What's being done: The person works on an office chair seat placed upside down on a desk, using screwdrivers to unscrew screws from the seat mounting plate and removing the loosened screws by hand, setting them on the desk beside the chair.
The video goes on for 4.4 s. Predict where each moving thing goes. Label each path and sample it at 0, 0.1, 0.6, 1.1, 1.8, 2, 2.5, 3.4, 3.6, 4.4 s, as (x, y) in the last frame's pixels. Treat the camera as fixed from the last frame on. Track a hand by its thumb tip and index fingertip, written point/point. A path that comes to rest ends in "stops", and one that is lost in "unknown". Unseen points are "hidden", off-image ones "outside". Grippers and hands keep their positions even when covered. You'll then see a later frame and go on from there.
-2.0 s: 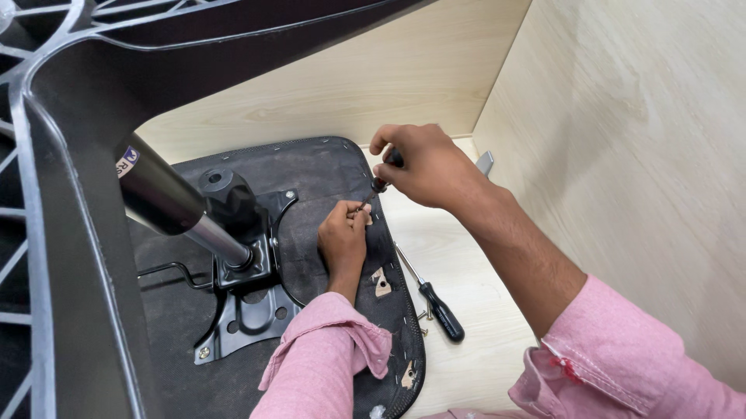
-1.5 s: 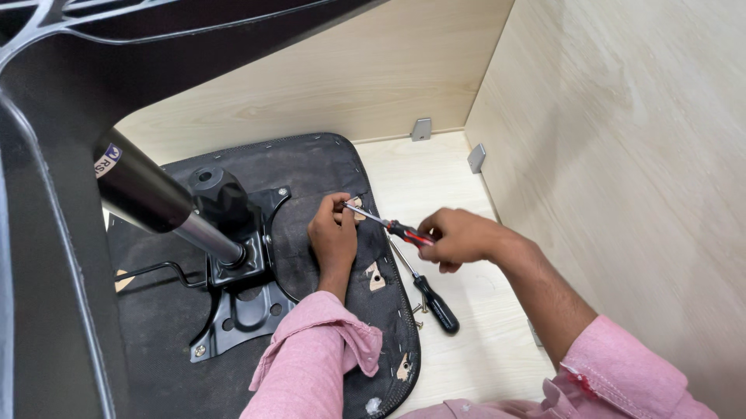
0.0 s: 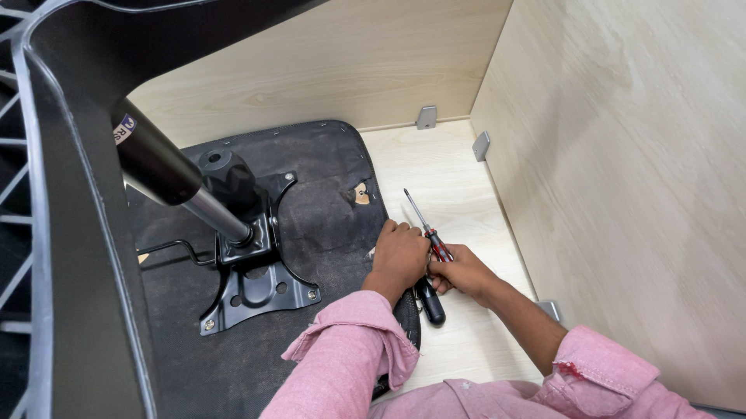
red and black screwdriver: (432, 237) (434, 238) (453, 239) (455, 250) (452, 255) (448, 257) (440, 261) (413, 246) (383, 270) (330, 276)
black office chair seat with base: (247, 250) (247, 250) (251, 244) (247, 246) (249, 238) (251, 239) (251, 238) (249, 241) (260, 229) (291, 212)
left hand: (422, 253)/(417, 256) (421, 251)/(417, 252) (393, 228)/(389, 211) (391, 238)/(382, 214) (395, 252)/(380, 224) (393, 256)/(379, 229) (389, 271)/(383, 247) (386, 286)/(372, 256) (381, 289)/(367, 258) (351, 322)/(352, 292)
right hand: (431, 266)/(431, 268) (430, 267)/(430, 270) (440, 267)/(447, 271) (441, 276)/(448, 282) (442, 282)/(449, 287) (441, 285)/(448, 290) (440, 289)/(449, 293) (408, 279)/(418, 281) (387, 297)/(397, 300) (331, 305)/(335, 291)

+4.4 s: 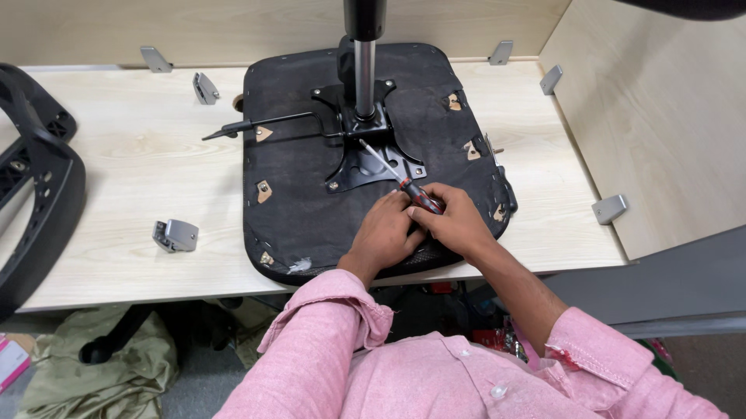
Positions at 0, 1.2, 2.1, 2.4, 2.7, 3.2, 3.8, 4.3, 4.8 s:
red and black screwdriver: (408, 186) (427, 171) (438, 166) (439, 163) (438, 162) (440, 163) (449, 160) (444, 155) (443, 152)
black office chair seat with base: (367, 133) (346, 155) stops
small metal screw: (420, 171) (393, 191) (398, 189) stops
left hand: (423, 231)/(422, 206) (402, 210)/(385, 158) (402, 217)/(393, 162) (402, 217)/(393, 165) (401, 218)/(395, 172) (399, 212)/(395, 172) (399, 213)/(391, 175) (399, 214)/(393, 177) (398, 213)/(389, 171)
right hand: (411, 211)/(410, 202) (442, 163)/(451, 131) (458, 154)/(473, 123) (455, 143)/(471, 115) (450, 140)/(472, 113) (464, 149)/(470, 101) (482, 133)/(489, 103) (473, 129)/(497, 92) (480, 118)/(484, 92)

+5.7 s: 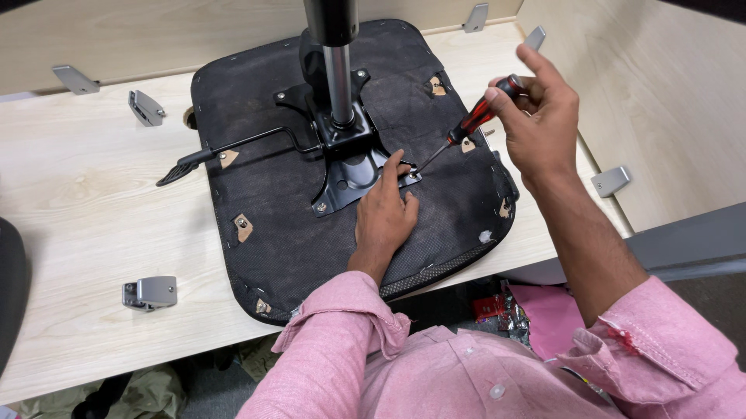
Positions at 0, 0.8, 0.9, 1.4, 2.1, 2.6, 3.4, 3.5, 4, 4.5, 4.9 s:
red and black screwdriver: (460, 130) (461, 131) (463, 133) (461, 131) (458, 130) (458, 132) (462, 131) (461, 131) (473, 137) (482, 139) (495, 142)
left hand: (405, 197)/(395, 152) (404, 198)/(396, 153) (405, 198)/(395, 152) (406, 199)/(397, 154) (405, 200)/(397, 154) (404, 199)/(395, 154) (406, 197)/(392, 150) (406, 196)/(394, 150) (406, 194)/(401, 158) (417, 163)/(422, 162) (428, 167)/(458, 155)
right hand: (496, 98)/(522, 58) (494, 92)/(516, 56) (503, 93)/(509, 62) (498, 92)/(503, 71) (480, 95)/(492, 64) (488, 96)/(504, 64) (497, 92)/(507, 54) (483, 94)/(497, 65) (513, 99)/(519, 79) (524, 104)/(533, 87) (537, 108)/(545, 91)

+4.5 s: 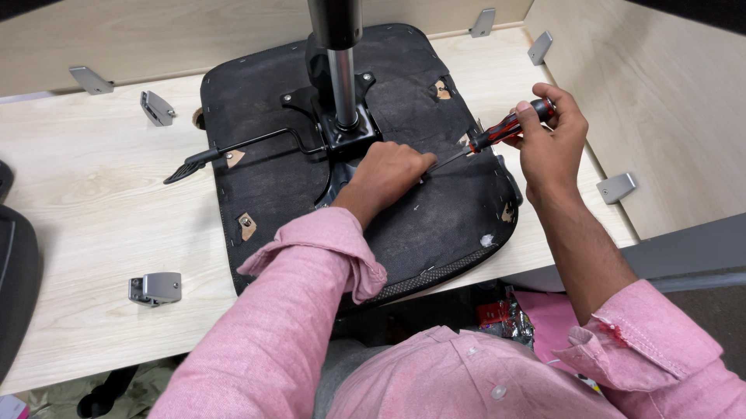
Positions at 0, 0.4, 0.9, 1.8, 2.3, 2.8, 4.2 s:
left hand: (418, 164)/(423, 163) (428, 169)/(459, 157) (433, 179)/(441, 174) (430, 176)/(441, 173) (430, 176)/(435, 171) (427, 178)/(432, 175) (437, 171)/(446, 168)

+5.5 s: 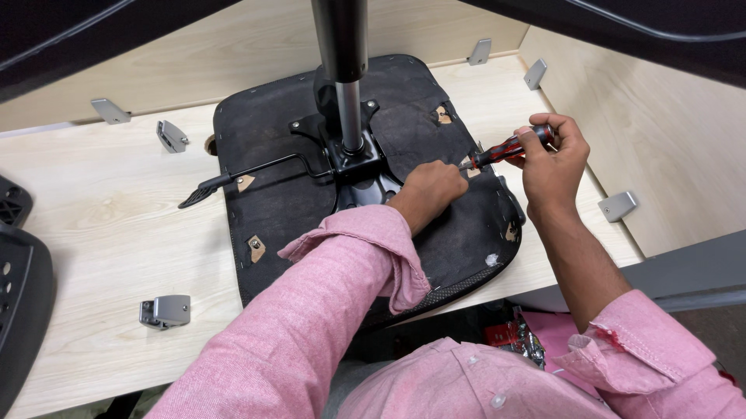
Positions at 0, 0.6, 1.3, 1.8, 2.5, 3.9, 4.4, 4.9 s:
red and black screwdriver: (484, 158) (486, 159) (482, 161) (483, 161) (484, 160) (478, 162) (475, 155) (471, 148)
left hand: (439, 194)/(443, 194) (443, 202)/(441, 203) (437, 201)/(433, 200) (436, 201)/(430, 198) (432, 197)/(435, 194) (412, 182)/(408, 188) (412, 183)/(408, 187) (416, 192)/(413, 193)
right hand: (523, 130)/(529, 122) (524, 132)/(528, 124) (518, 134)/(525, 127) (519, 133)/(526, 126) (518, 133)/(526, 125) (513, 130)/(525, 118) (504, 120)/(515, 101) (499, 110)/(505, 86)

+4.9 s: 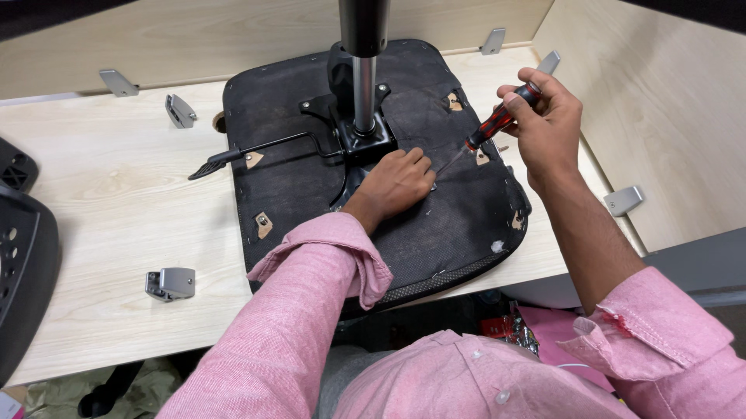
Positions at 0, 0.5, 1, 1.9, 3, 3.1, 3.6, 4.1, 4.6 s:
red and black screwdriver: (481, 135) (497, 146) (498, 156) (487, 165) (482, 177) (482, 177) (474, 177) stops
left hand: (422, 179)/(419, 179) (431, 185)/(422, 186) (450, 174)/(443, 183) (451, 180)/(443, 185) (448, 183)/(444, 189) (454, 181)/(448, 185) (443, 183)/(432, 186) (436, 185)/(424, 188) (438, 187)/(429, 191)
right hand: (512, 97)/(520, 73) (539, 111)/(550, 99) (543, 138)/(549, 131) (531, 146)/(536, 145) (508, 164)/(503, 166) (507, 164)/(501, 167) stops

